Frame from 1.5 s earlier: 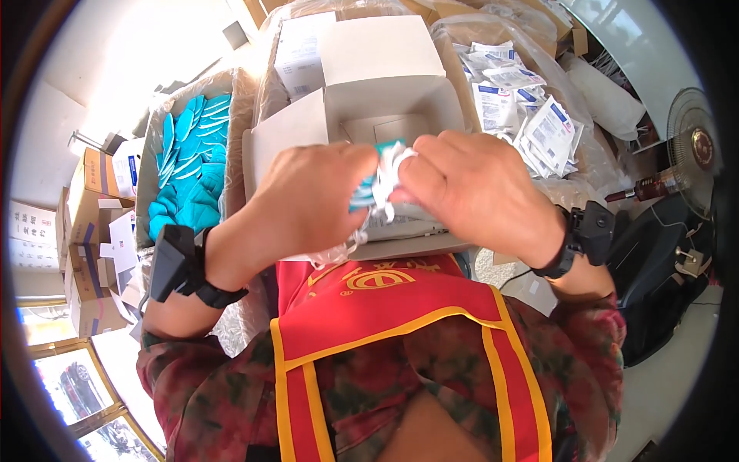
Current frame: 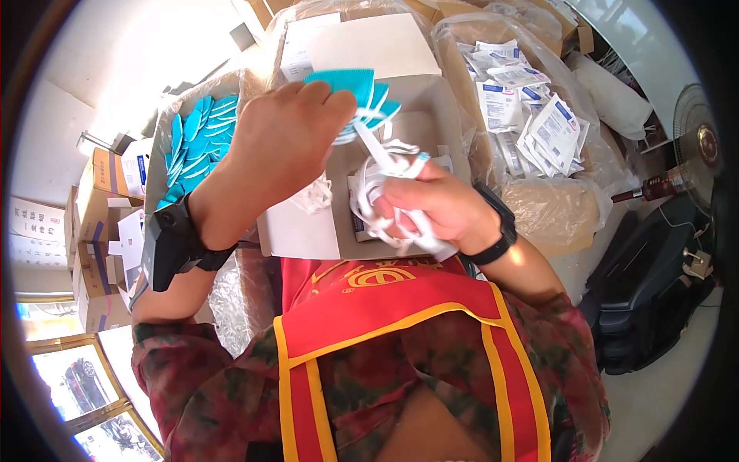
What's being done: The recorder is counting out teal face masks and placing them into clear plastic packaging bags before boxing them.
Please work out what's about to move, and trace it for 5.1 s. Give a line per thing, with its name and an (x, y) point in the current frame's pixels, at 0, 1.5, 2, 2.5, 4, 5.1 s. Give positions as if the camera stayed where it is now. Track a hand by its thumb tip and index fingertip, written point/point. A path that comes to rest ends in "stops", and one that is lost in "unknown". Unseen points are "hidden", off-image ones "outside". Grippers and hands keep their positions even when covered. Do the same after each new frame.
stack of teal face masks: (346, 102) (400, 123) (387, 125) (382, 210) (357, 65) (306, 150)
bundle of white elastic straps: (393, 199) (391, 227) (393, 206) (437, 194) (371, 205) (470, 161)
left hand: (324, 135)/(335, 115) (364, 170)/(361, 121) (349, 131)/(358, 123) (371, 232)/(379, 197) (322, 92)/(332, 79) (279, 179)/(307, 155)
right hand: (385, 180)/(367, 179) (424, 127)/(404, 118) (438, 129)/(394, 150) (416, 259)/(407, 230) (379, 216)/(338, 188) (463, 158)/(446, 138)

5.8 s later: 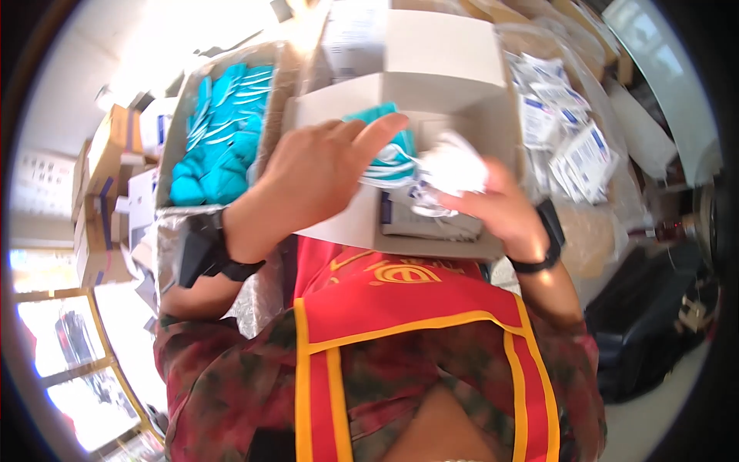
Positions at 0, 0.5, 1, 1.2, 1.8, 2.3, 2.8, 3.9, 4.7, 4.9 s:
stack of teal face masks: (379, 144) (328, 202) (232, 89) (248, 98) hidden hidden hidden hidden hidden hidden
bundle of white elastic straps: (450, 171) (570, 228) (518, 198) (514, 190) (364, 164) (123, 250) hidden hidden hidden hidden
single white elastic strap: hidden (454, 255) (462, 244) (462, 244) (462, 244) (462, 244) (462, 244) (258, 226) hidden hidden
white and blue mask packet: (430, 214) (430, 214) (430, 214) (430, 214) (430, 214) (430, 214) (440, 194) (430, 209) (439, 198) (430, 190)
left hand: (358, 170)/(400, 132) (309, 227)/(323, 198) (231, 97)/(228, 105) (248, 121)/(241, 126) (363, 178)/(365, 129) (122, 248)/(114, 234) (322, 220)/(315, 186) (206, 235)/(206, 242) (411, 190)/(416, 163) (409, 186)/(409, 171)
right hand: (436, 202)/(427, 177) (575, 235)/(564, 187) (524, 193)/(516, 161) (513, 178)/(505, 155) (384, 170)/(352, 164) (424, 150)/(419, 146) (441, 180)/(448, 164) (428, 204)/(421, 179) (453, 191)/(450, 173) (441, 191)/(438, 175)

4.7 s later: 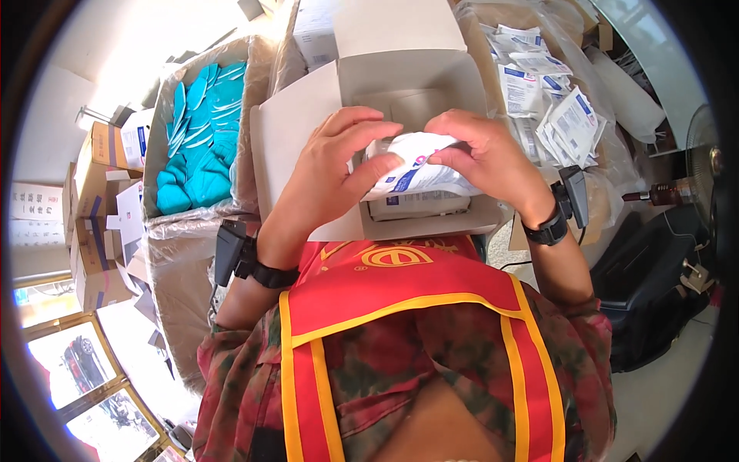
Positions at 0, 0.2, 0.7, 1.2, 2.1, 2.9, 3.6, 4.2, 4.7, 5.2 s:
white and blue mask packet: (418, 167) (409, 161) (416, 163) (399, 143) (402, 158) (416, 164) (427, 192) (446, 217) (413, 210) (424, 171)
teal face mask: hidden hidden hidden (375, 173) (353, 136) (253, 175) (354, 208) (311, 189) (310, 251) (181, 215)
white and blue mask packet: (418, 206) (418, 206) (418, 206) (418, 206) (418, 206) (405, 181) (394, 162) (398, 168) (375, 206) (380, 156)
teal face mask: hidden hidden hidden hidden hidden hidden hidden hidden (359, 174) (190, 122)
left hand: (389, 163)/(390, 135) (387, 160)/(385, 145) (405, 129)/(397, 127) (352, 95)/(348, 110) (329, 154)/(333, 147) (200, 133)/(201, 141) (386, 135)/(377, 133) (345, 116)/(342, 107) (351, 181)/(368, 167) (134, 144)/(136, 133)
right hand: (433, 160)/(428, 141) (420, 161)/(415, 145) (422, 147)/(428, 133) (401, 194)/(409, 192) (436, 141)/(430, 133) (387, 125)/(390, 118) (419, 148)/(422, 141) (473, 190)/(463, 174) (432, 179)/(427, 170) (400, 129)/(402, 124)

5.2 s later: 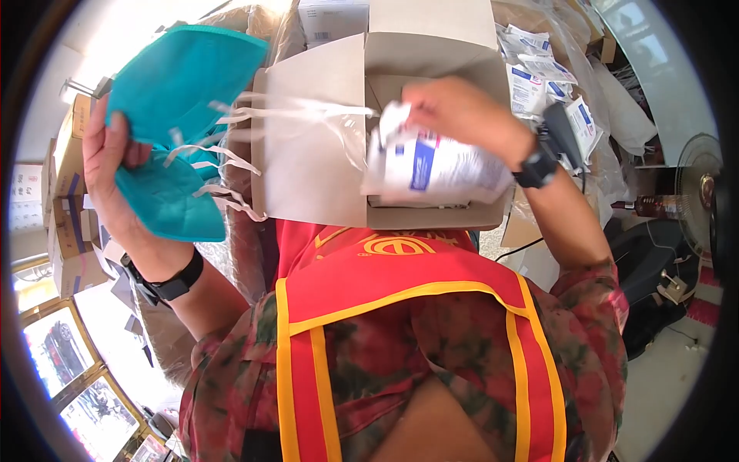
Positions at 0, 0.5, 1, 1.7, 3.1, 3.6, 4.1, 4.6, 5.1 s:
white and blue mask packet: (436, 165) (438, 189) (439, 193) (481, 206) (478, 195) (462, 195) (461, 203) (505, 195) (517, 210)
teal face mask: (171, 202) (247, 194) (300, 201) (379, 212) (408, 189) (393, 193) (399, 194) (400, 184) (369, 189)
teal face mask: (187, 90) (255, 189) (317, 195) (408, 207) (416, 187) (400, 198) (406, 199) (426, 179) (402, 186)
white and blue mask packet: (459, 165) (459, 165) (401, 161) (594, 170) (627, 131) (647, 150) (704, 222) (605, 150) (605, 175)
left hand: (119, 115)/(122, 102) (196, 90)/(214, 130) unknown
right hand: (417, 119)/(417, 114) (405, 158)/(403, 142) (415, 156)/(411, 143) (470, 147)/(481, 138) (474, 131)/(483, 119) (465, 150)/(469, 147) (464, 174)/(468, 169) (503, 130)/(500, 112) (520, 154)/(519, 136)

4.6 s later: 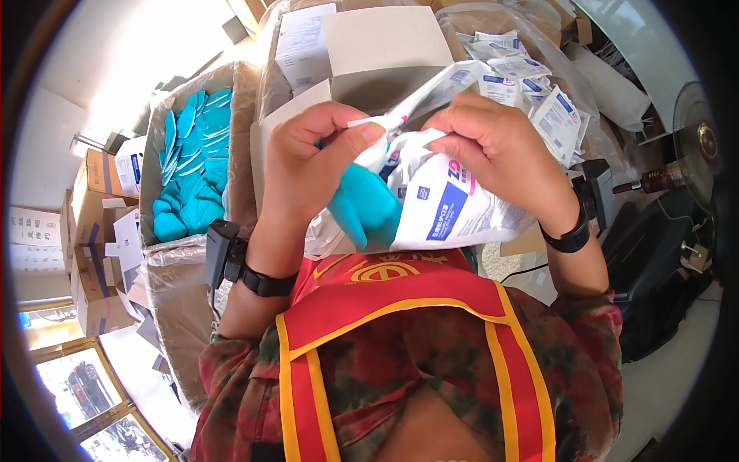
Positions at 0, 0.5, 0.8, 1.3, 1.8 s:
white and blue mask packet: (456, 206) (466, 218) (448, 209) (438, 210) (475, 209)
teal face mask: (350, 214) (328, 222) (342, 212) (360, 220) (304, 181)
teal face mask: (373, 206) (358, 215) (364, 207) (374, 215) (309, 169)
white and blue mask packet: (398, 144) (395, 174) (390, 164) (393, 163) (373, 148)
left hand: (374, 129)/(369, 123) (367, 144)/(364, 147) (379, 144)/(372, 139) (383, 146)/(379, 140) (303, 96)/(304, 103)
right hand: (442, 143)/(434, 127) (459, 163)/(453, 146) (434, 155)/(435, 132) (415, 155)/(422, 146) (415, 260)/(413, 255)

